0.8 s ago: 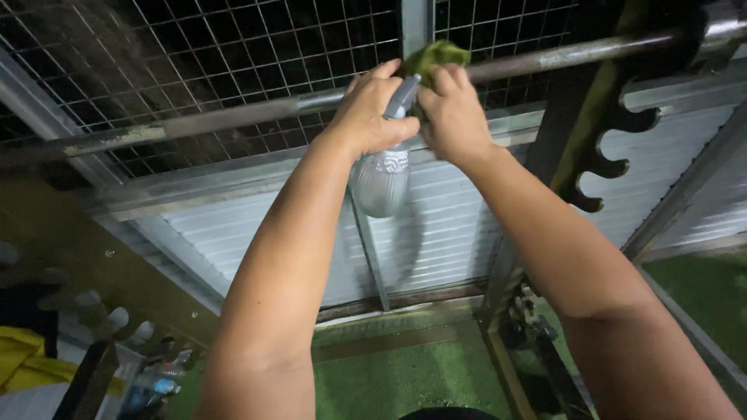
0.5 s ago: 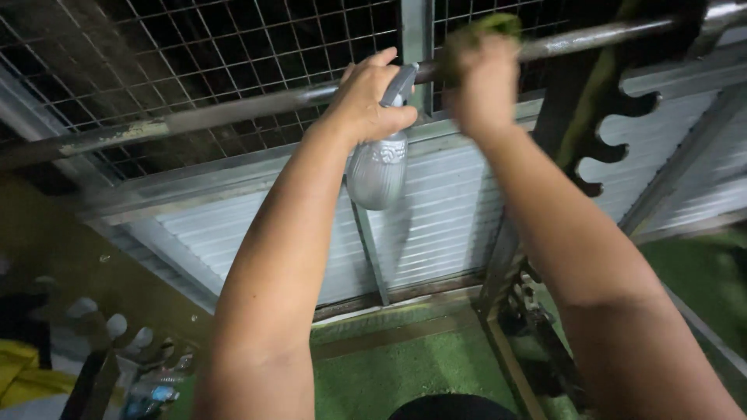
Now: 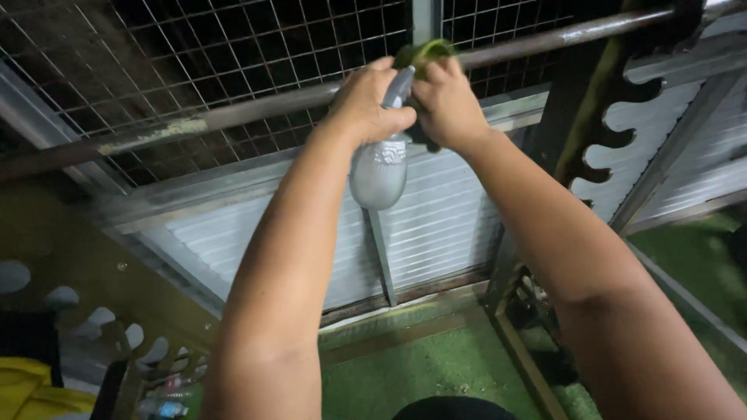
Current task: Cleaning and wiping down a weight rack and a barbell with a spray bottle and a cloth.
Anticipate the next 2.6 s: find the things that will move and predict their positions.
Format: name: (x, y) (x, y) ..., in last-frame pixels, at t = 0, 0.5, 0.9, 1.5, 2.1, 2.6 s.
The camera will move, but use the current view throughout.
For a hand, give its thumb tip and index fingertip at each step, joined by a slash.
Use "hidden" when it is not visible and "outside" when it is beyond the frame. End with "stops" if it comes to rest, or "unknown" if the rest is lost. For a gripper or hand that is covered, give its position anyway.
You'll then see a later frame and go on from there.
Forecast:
translucent gray spray bottle: (379, 162) (384, 168) (389, 164) (326, 181) (287, 174) (288, 159)
green cloth: (425, 70) (522, 67) (472, 57) (378, 105) (367, 87) (332, 31)
left hand: (408, 115)/(404, 94) (413, 119)/(404, 88) (421, 118)/(409, 91) (346, 132)/(331, 102) (310, 128)/(307, 99) (312, 120)/(302, 78)
right hand: (426, 103)/(413, 73) (527, 65)/(549, 35) (467, 79)/(468, 26) (380, 108)/(364, 59) (350, 100)/(354, 47) (322, 67)/(318, 23)

